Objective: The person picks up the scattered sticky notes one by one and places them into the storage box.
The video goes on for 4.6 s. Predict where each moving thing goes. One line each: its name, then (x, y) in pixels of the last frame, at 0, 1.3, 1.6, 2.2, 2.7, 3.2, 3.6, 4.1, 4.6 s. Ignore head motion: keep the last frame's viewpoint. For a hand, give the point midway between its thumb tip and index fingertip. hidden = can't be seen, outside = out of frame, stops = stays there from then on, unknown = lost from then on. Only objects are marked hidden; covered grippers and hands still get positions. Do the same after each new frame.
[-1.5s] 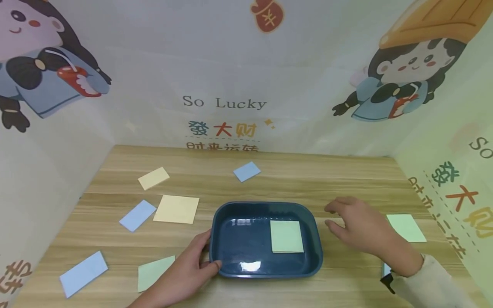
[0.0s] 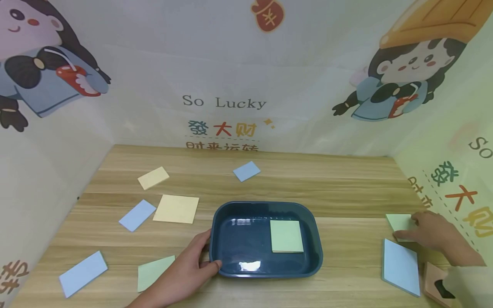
green square sticky note pad: (405, 226) (402, 224) (399, 221) (384, 212) (371, 210) (360, 209) (351, 209) (338, 210) (325, 212)
right hand: (388, 222) (386, 232) (384, 227) (372, 218) (362, 210) (351, 209) (343, 210) (332, 211) (319, 213)

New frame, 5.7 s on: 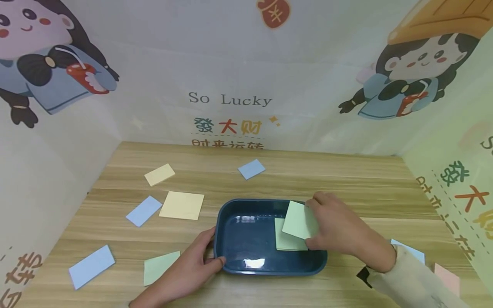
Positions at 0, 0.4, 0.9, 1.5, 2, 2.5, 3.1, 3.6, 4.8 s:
green square sticky note pad: (300, 221) (296, 226) (292, 230) stops
right hand: (297, 220) (293, 224) (290, 227) (289, 230) (288, 229) (288, 229) (288, 228) (289, 222) (372, 243)

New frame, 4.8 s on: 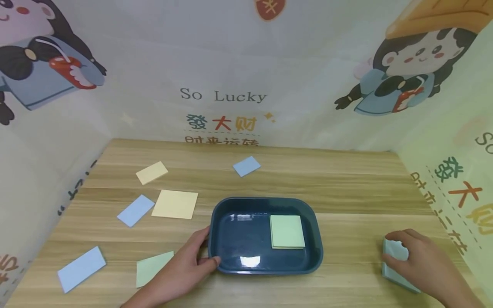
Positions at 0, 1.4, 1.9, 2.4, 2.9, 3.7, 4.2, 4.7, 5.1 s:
large blue sticky note pad: (399, 262) (403, 264) (398, 264) (388, 257) (365, 239) (335, 220) (318, 216) (290, 220) (269, 224)
right hand: (367, 240) (384, 264) (376, 259) (368, 252) (350, 239) (325, 219) (312, 212) (285, 213) (267, 217)

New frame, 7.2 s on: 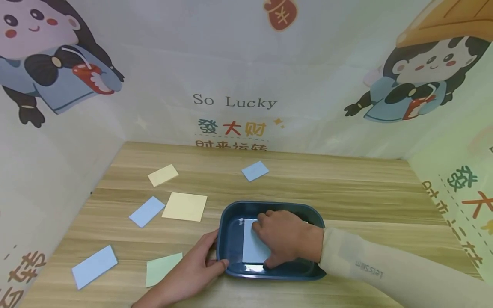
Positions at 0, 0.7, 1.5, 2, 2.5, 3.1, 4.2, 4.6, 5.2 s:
right hand: (254, 239) (261, 239) (270, 237) (279, 226) (308, 221) (344, 236) unknown

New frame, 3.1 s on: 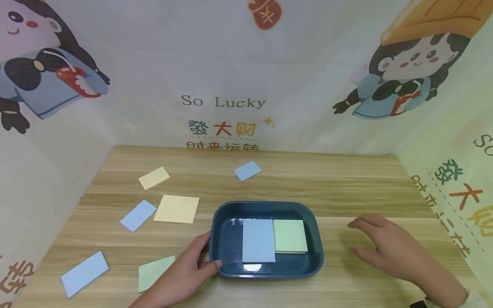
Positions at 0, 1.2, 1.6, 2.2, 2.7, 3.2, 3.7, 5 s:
pink sticky note pad: hidden hidden hidden hidden (406, 262) (382, 248) (363, 236) (322, 214)

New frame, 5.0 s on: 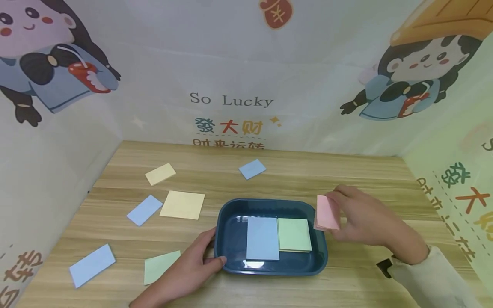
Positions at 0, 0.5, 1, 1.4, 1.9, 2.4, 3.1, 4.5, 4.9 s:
pink sticky note pad: (328, 213) (307, 214) (285, 218) (271, 219) (252, 222) (241, 226) (234, 232) (238, 233) (238, 233)
right hand: (315, 210) (298, 212) (280, 217) (269, 218) (251, 221) (239, 224) (231, 230) (261, 214) (282, 209)

